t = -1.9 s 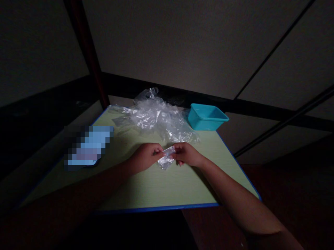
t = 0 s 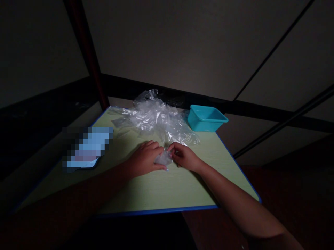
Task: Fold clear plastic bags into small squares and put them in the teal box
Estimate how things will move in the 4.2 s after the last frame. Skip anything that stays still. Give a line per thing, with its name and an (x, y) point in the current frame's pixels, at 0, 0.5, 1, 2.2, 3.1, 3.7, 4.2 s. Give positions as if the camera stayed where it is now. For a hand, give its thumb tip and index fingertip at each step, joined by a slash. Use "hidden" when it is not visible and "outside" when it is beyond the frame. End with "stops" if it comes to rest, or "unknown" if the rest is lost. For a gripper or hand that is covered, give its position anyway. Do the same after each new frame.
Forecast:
left hand: (165, 169)/(162, 156) (166, 168)/(162, 155) (165, 167)/(163, 155) (166, 168)/(164, 154) (158, 145)/(156, 153) (158, 146)/(159, 150) (156, 142)/(161, 144)
right hand: (170, 156)/(169, 153) (171, 155)/(170, 150) (173, 157)/(169, 155) (174, 145)/(173, 149) (162, 181)/(156, 158) (160, 177)/(156, 154) (162, 179)/(156, 155)

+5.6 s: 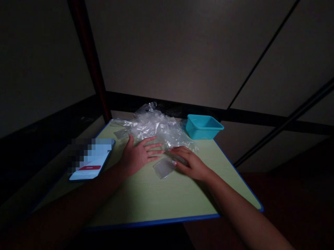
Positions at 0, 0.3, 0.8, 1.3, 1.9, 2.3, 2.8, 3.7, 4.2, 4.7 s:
right hand: (174, 164)/(167, 152) (174, 165)/(167, 157) (175, 163)/(169, 157) (174, 162)/(168, 160) (161, 186)/(154, 164) (161, 187)/(155, 165) (160, 189)/(153, 169) (160, 195)/(154, 164) (159, 193)/(157, 164) (162, 179)/(160, 158)

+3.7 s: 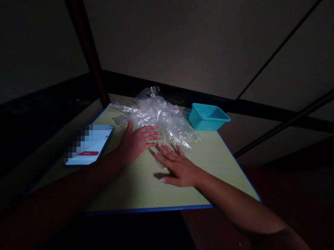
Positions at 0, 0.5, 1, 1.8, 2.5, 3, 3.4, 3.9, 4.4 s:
left hand: (131, 117)/(157, 126) (133, 117)/(158, 126) (133, 116)/(157, 127) (135, 117)/(157, 128) (142, 119)/(156, 131) (150, 129)/(148, 135) (149, 130)/(147, 137) (150, 130)/(148, 138) (150, 131)/(149, 139)
right hand: (160, 183)/(154, 153) (159, 182)/(157, 153) (162, 168)/(161, 147) (161, 175)/(156, 152) (174, 152)/(171, 147) (191, 139)/(192, 138) (195, 141)/(193, 138) (198, 148)/(192, 139) (199, 148)/(194, 140)

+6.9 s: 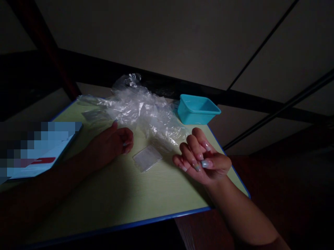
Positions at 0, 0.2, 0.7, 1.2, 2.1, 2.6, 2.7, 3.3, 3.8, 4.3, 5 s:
left hand: (121, 121)/(131, 140) (120, 121)/(131, 140) (120, 122)/(131, 139) (118, 119)/(130, 139) (118, 120)/(130, 139) (115, 118)/(131, 139) (113, 117)/(131, 139) (114, 118)/(131, 139) (116, 119)/(131, 139) (114, 118)/(131, 139) (136, 136)/(131, 140)
right hand: (206, 167)/(208, 150) (205, 168)/(208, 151) (206, 172)/(208, 154) (211, 178)/(211, 160) (217, 167)/(211, 158) (218, 171)/(214, 163) (218, 170)/(215, 164) (218, 168)/(215, 163) (186, 152)/(193, 156) (179, 152)/(190, 157) (172, 154)/(183, 158)

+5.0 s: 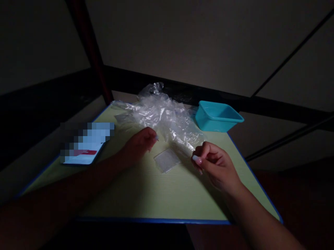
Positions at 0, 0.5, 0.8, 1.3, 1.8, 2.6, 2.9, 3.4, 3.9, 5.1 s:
left hand: (160, 139)/(155, 142) (157, 146)/(152, 149) (153, 143)/(144, 153) (150, 144)/(143, 156) (148, 140)/(140, 154) (162, 161)/(178, 161) (163, 164)/(176, 165) (165, 171)/(178, 164) (164, 162)/(160, 156) (161, 155)/(164, 154)
right hand: (194, 159)/(204, 164) (176, 162)/(181, 165) (175, 162)/(173, 158) (173, 167)/(166, 158) (173, 168)/(166, 158) (173, 169)/(166, 156) (174, 169)/(165, 156) (172, 171)/(165, 156) (171, 171)/(164, 149) (176, 187)/(167, 176)

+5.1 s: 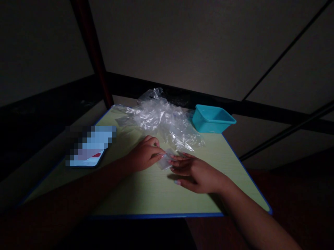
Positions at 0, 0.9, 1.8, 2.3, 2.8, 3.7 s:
left hand: (163, 155)/(166, 155) (159, 135)/(158, 145) (163, 148)/(163, 151) (162, 148)/(161, 150) unknown
right hand: (178, 185)/(170, 175) (177, 183)/(166, 162) (176, 184)/(165, 170) (182, 190)/(168, 178) (187, 195)/(175, 184) (189, 193)/(182, 191)

